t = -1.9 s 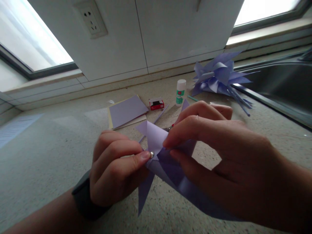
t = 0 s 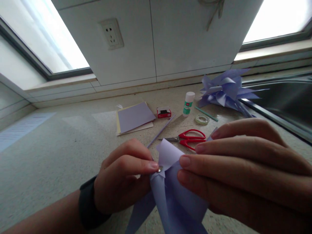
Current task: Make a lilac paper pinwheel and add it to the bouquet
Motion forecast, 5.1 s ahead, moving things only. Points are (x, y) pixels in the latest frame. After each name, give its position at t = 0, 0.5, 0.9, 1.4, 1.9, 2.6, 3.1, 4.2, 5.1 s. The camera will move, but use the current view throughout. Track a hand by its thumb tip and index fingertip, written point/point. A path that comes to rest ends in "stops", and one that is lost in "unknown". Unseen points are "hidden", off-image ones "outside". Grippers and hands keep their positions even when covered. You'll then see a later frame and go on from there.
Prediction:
lilac paper pinwheel head: (170, 185) (172, 177) (172, 159) (179, 170) (169, 200) (173, 216) (171, 219) (175, 230) outside
left hand: (161, 177)/(162, 172) (159, 164)/(158, 162) (167, 164)/(158, 160) (166, 164)/(160, 162) (164, 175)/(161, 171) (172, 199)/(174, 200) (173, 207)/(173, 202) (176, 212)/(175, 207) (173, 217)/(177, 213)
right hand: (202, 201)/(180, 177) (196, 176)/(180, 156) (194, 154)/(188, 140) (204, 160)/(197, 167) (210, 210)/(200, 208) (206, 226)/outside outside outside (204, 227)/outside

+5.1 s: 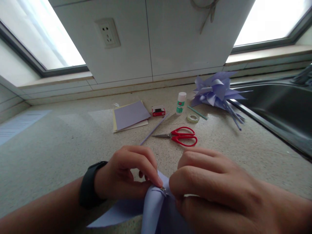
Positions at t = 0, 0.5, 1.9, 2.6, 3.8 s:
lilac paper pinwheel head: (158, 207) (157, 208) (161, 210) (162, 210) (171, 133)
left hand: (159, 196)/(161, 192) (159, 197)/(160, 191) (163, 211)/(164, 194) (161, 203)/(162, 198) (141, 146)/(127, 146)
right hand: (178, 196)/(194, 220) (177, 204)/(178, 215) (177, 190)/(181, 205) (187, 191)/(172, 199) (172, 138)/(177, 138)

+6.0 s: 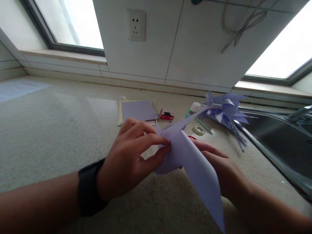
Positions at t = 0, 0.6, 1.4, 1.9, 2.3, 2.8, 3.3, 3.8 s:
lilac paper pinwheel head: (180, 148) (187, 163) (178, 159) (186, 166) (192, 196) (192, 180) (201, 190) (220, 177)
thin lilac paper stick: (167, 131) (167, 131) (167, 131) (167, 131) (167, 131) (161, 133) (165, 136) (155, 137)
left hand: (166, 149)/(170, 144) (170, 162)/(178, 163) (163, 153)/(174, 152) (176, 165)/(171, 162) (153, 132)/(154, 132) (153, 136)/(153, 136) (163, 138)/(161, 138) (167, 131)/(165, 131)
right hand: (188, 152)/(178, 150) (175, 165)/(177, 164) (177, 168)/(182, 165) (178, 172)/(183, 167) (209, 189)/(193, 183) (202, 172)/(196, 169) (223, 202)/(203, 177) (226, 184)/(217, 166)

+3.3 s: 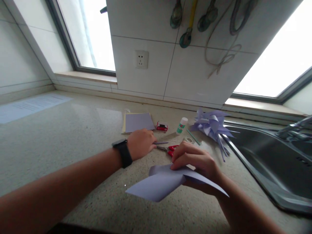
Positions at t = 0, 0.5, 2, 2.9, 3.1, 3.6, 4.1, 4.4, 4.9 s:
lilac paper pinwheel head: (171, 177) (182, 169) (186, 185) (180, 186) (180, 188) (178, 187) (174, 180) stops
thin lilac paper stick: (157, 144) (147, 143) (171, 154) (173, 164) (172, 165) (172, 163) stops
left hand: (156, 146)/(155, 146) (157, 139)/(157, 139) (169, 160)/(170, 157) (167, 170)/(177, 165) (167, 170)/(177, 165) (165, 166)/(175, 166) (163, 164)/(172, 165) (161, 164)/(171, 165) (163, 164)/(175, 165)
right hand: (180, 183)/(174, 170) (184, 173)/(182, 163) (196, 188)/(186, 175) (188, 186)/(181, 177) (189, 189)/(182, 180) (189, 182)/(182, 176) (189, 180)/(182, 174) (186, 179)/(185, 175) (189, 180)/(185, 174)

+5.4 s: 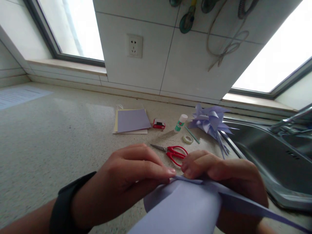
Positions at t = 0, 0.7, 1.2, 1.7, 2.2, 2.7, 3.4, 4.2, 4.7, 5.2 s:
lilac paper pinwheel head: (185, 201) (184, 138) (183, 136) (183, 133) (181, 122) (175, 116) (173, 115) (171, 112) (170, 111) (174, 115)
thin lilac paper stick: (176, 177) (157, 155) (154, 160) (157, 159) (162, 150) (157, 149) (156, 148) (156, 144) (156, 144) (159, 146)
left hand: (164, 181)/(182, 180) (162, 160)/(161, 161) (160, 165)/(160, 168) (155, 176)/(158, 174) (160, 172)/(163, 170) (158, 167)/(162, 162) (158, 165)/(162, 160) (156, 163)/(162, 158) (157, 163)/(162, 158) (159, 166)/(157, 169)
right hand: (204, 200)/(212, 177) (183, 145)/(188, 139) (197, 129)/(196, 127) (198, 126)/(200, 127) (210, 125)/(218, 114) (207, 132)/(202, 123) (205, 131)/(199, 125) (188, 140)/(180, 139) (180, 146)/(173, 140) (165, 165)/(155, 141)

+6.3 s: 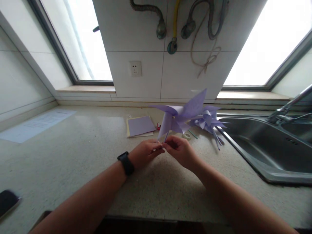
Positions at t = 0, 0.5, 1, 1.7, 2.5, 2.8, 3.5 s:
lilac paper pinwheel head: (175, 117) (205, 109) (234, 119) (216, 122) (222, 116) (216, 115) (218, 117)
thin lilac paper stick: (165, 138) (186, 136) (222, 144) (215, 139) (223, 137) (218, 135) (219, 136)
left hand: (164, 152)/(163, 154) (166, 163)/(164, 166) (161, 176)/(163, 177) (151, 189)/(153, 188) (150, 188)/(151, 188) (150, 187)/(152, 187) (149, 186)/(152, 186)
right hand: (163, 145)/(165, 147) (185, 138)/(188, 142) (221, 143)/(221, 145) (216, 140)/(218, 141) (220, 137)/(224, 136) (216, 137)/(219, 136) (216, 137)/(219, 136)

